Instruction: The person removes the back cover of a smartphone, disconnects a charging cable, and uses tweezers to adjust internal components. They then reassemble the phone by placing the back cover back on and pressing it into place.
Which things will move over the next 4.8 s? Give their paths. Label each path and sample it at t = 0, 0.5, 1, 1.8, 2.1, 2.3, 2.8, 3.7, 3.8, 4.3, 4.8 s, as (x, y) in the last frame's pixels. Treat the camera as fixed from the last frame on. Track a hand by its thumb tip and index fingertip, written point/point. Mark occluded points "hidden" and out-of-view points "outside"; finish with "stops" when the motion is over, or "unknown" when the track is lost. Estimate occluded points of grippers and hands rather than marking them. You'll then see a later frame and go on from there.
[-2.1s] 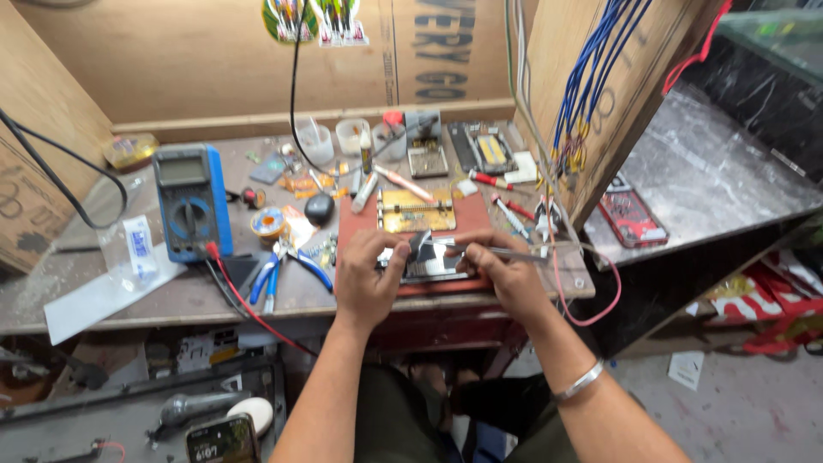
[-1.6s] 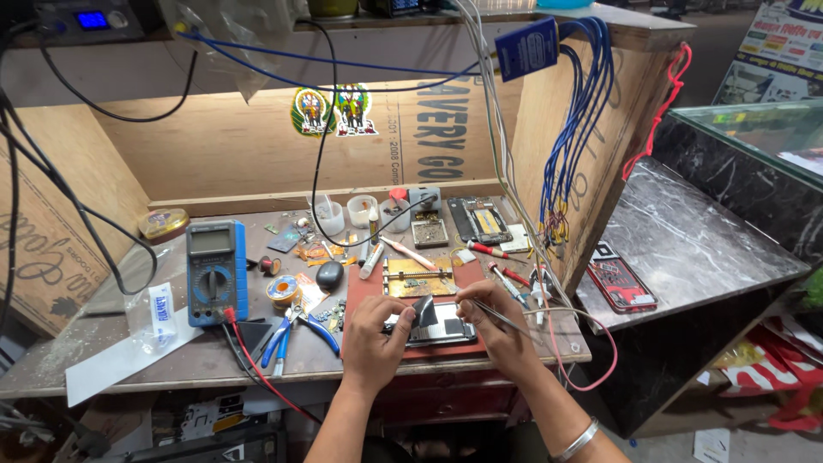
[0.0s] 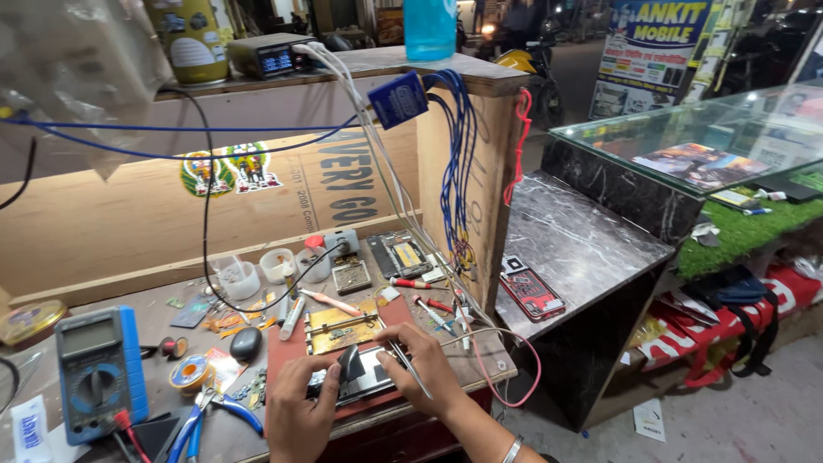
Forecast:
opened black smartphone: (356, 377) (359, 372) (365, 371) (369, 370) (369, 368) (370, 367) (372, 367) (349, 370) stops
metal tweezers: (410, 369) (411, 366) (411, 354) (420, 350) (422, 348) (424, 347) (426, 344) (408, 373) (408, 374) (410, 385) (403, 384)
left hand: (336, 366)/(330, 366) (337, 365)/(331, 366) (342, 363)/(336, 365) (345, 364)/(339, 367) (349, 365)/(342, 366) (352, 367)/(344, 367) (353, 368)/(345, 361) (311, 374)/(308, 335) (312, 374)/(310, 334) (312, 378)/(310, 338) (315, 381)/(312, 341)
right hand: (382, 356)/(382, 339) (382, 354)/(381, 337) (387, 351)/(385, 334) (399, 332)/(393, 320) (398, 331)/(394, 321) (397, 331)/(393, 322) (399, 331)/(397, 318) (379, 389)/(370, 361) (380, 391)/(368, 366) (375, 395)/(370, 369) (375, 395)/(371, 372)

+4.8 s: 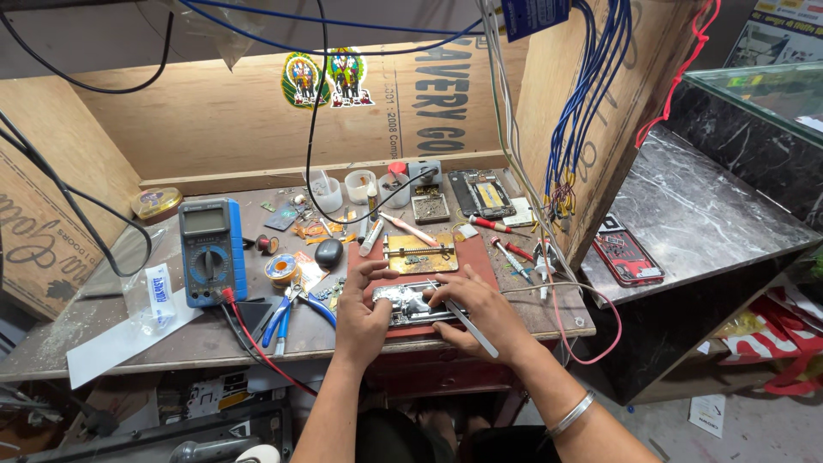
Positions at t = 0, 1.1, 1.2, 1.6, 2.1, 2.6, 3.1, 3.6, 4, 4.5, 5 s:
metal tweezers: (467, 323) (485, 311) (480, 315) (475, 320) (474, 321) stops
left hand: (384, 302)/(385, 265) (418, 316)/(406, 269) (419, 313)/(404, 265) (388, 291)/(370, 252) (396, 302)/(398, 296) (399, 306)/(399, 303) (396, 306)/(398, 300) (397, 305)/(399, 298) (398, 305)/(398, 296) stops
right hand: (438, 326)/(437, 305) (448, 291)/(458, 284) (443, 299)/(451, 289) (437, 315)/(441, 294) (439, 317)/(441, 297) (438, 318)/(442, 300) stops

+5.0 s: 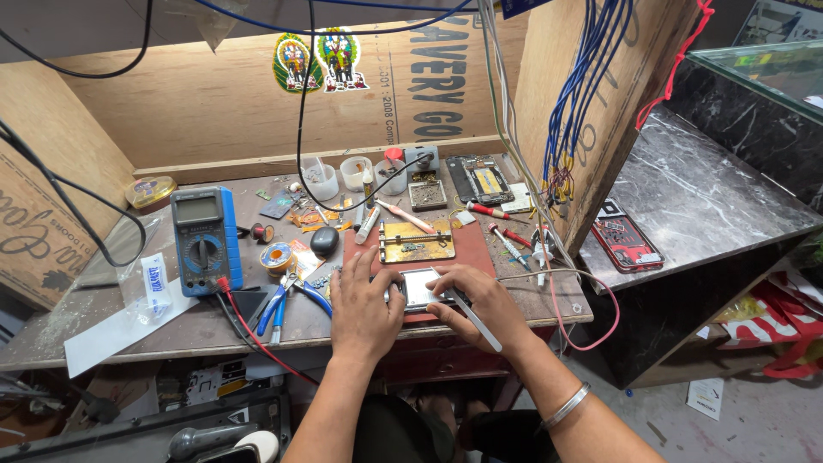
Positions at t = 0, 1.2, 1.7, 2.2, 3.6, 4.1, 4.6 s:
left hand: (396, 290)/(394, 279) (400, 290)/(393, 272) (390, 293)/(393, 284) (392, 299)/(397, 300) stops

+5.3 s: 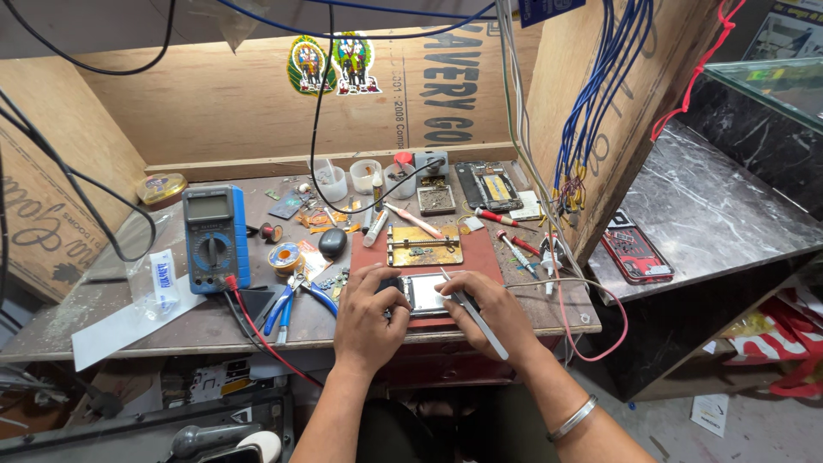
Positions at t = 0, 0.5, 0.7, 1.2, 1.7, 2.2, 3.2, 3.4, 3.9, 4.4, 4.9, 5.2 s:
metal tweezers: (478, 320) (479, 312) (479, 311) (478, 314) (498, 301) (530, 273) (525, 278) (524, 278) (521, 281) (519, 281) (511, 296) (510, 296)
right hand: (447, 302)/(447, 292) (448, 296)/(455, 282) (448, 295)/(456, 280) (446, 295)/(456, 280) (474, 272)/(467, 258) (502, 257)/(491, 246) (500, 263)/(488, 250) (499, 263)/(486, 250) (495, 265)/(483, 253) (493, 265)/(482, 252) (481, 272)/(472, 262) (479, 274)/(471, 263)

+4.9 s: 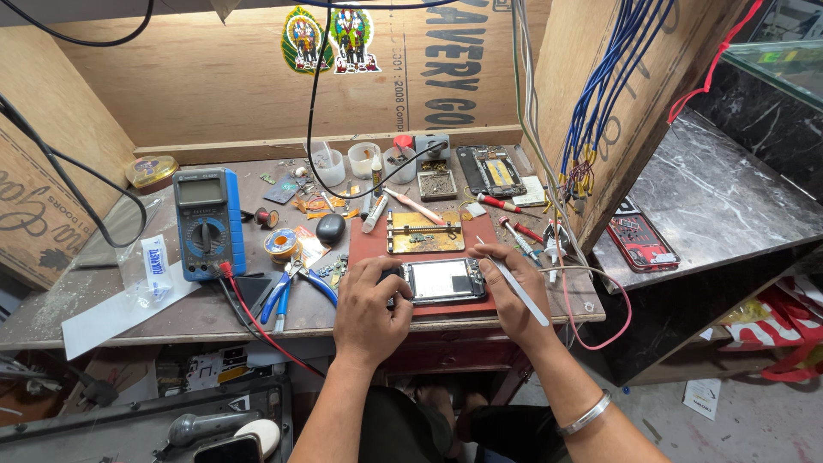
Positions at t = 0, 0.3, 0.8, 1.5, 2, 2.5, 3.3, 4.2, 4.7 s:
opened black smartphone: (433, 280) (434, 281) (433, 281) (434, 281) (429, 279) (429, 280) (431, 280) (423, 274) (413, 270)
metal tweezers: (514, 286) (513, 286) (511, 287) (513, 287) (504, 297) (509, 278) (505, 264) (505, 245) (485, 296)
charging cable with teal plug: (553, 269) (553, 269) (553, 269) (553, 269) (553, 269) (553, 269) (582, 273) (567, 269) (557, 267)
left hand: (400, 297)/(402, 300) (400, 297)/(403, 300) (400, 298)/(403, 299) (400, 297)/(404, 296) (408, 308)/(410, 273) (411, 309)/(406, 271) (407, 302)/(374, 240) (392, 289)/(389, 275) (389, 280)/(386, 269)
right hand: (484, 261)/(475, 251) (482, 263)/(474, 252) (479, 266)/(473, 252) (484, 264)/(474, 251) (459, 300)/(470, 274) (471, 309)/(480, 267) (470, 298)/(482, 268) (468, 278)/(482, 265) (453, 267)/(462, 258)

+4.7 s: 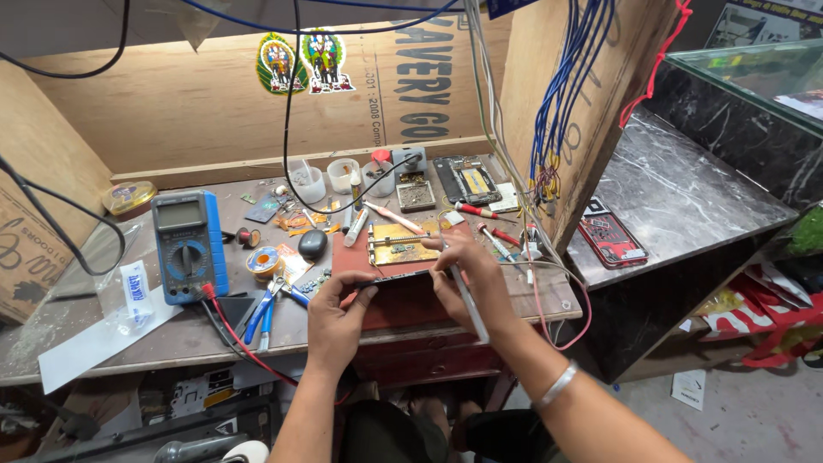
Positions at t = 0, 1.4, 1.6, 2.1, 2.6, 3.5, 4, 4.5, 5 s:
opened black smartphone: (396, 278) (408, 263) stops
metal tweezers: (467, 298) (475, 278) (476, 277) (476, 278) (477, 281) (451, 323) stops
charging cable with teal plug: (527, 264) (508, 252) (507, 251) (515, 250) (520, 252) (514, 250) stops
left hand: (373, 290)/(370, 279) (371, 271)/(362, 250) (363, 270)/(359, 246) (356, 272)/(360, 251) stops
right hand: (435, 272)/(443, 263) (453, 252)/(457, 248) (458, 253)/(458, 248) (462, 252)/(461, 248) (458, 259)/(463, 253) (427, 314)/(423, 305) stops

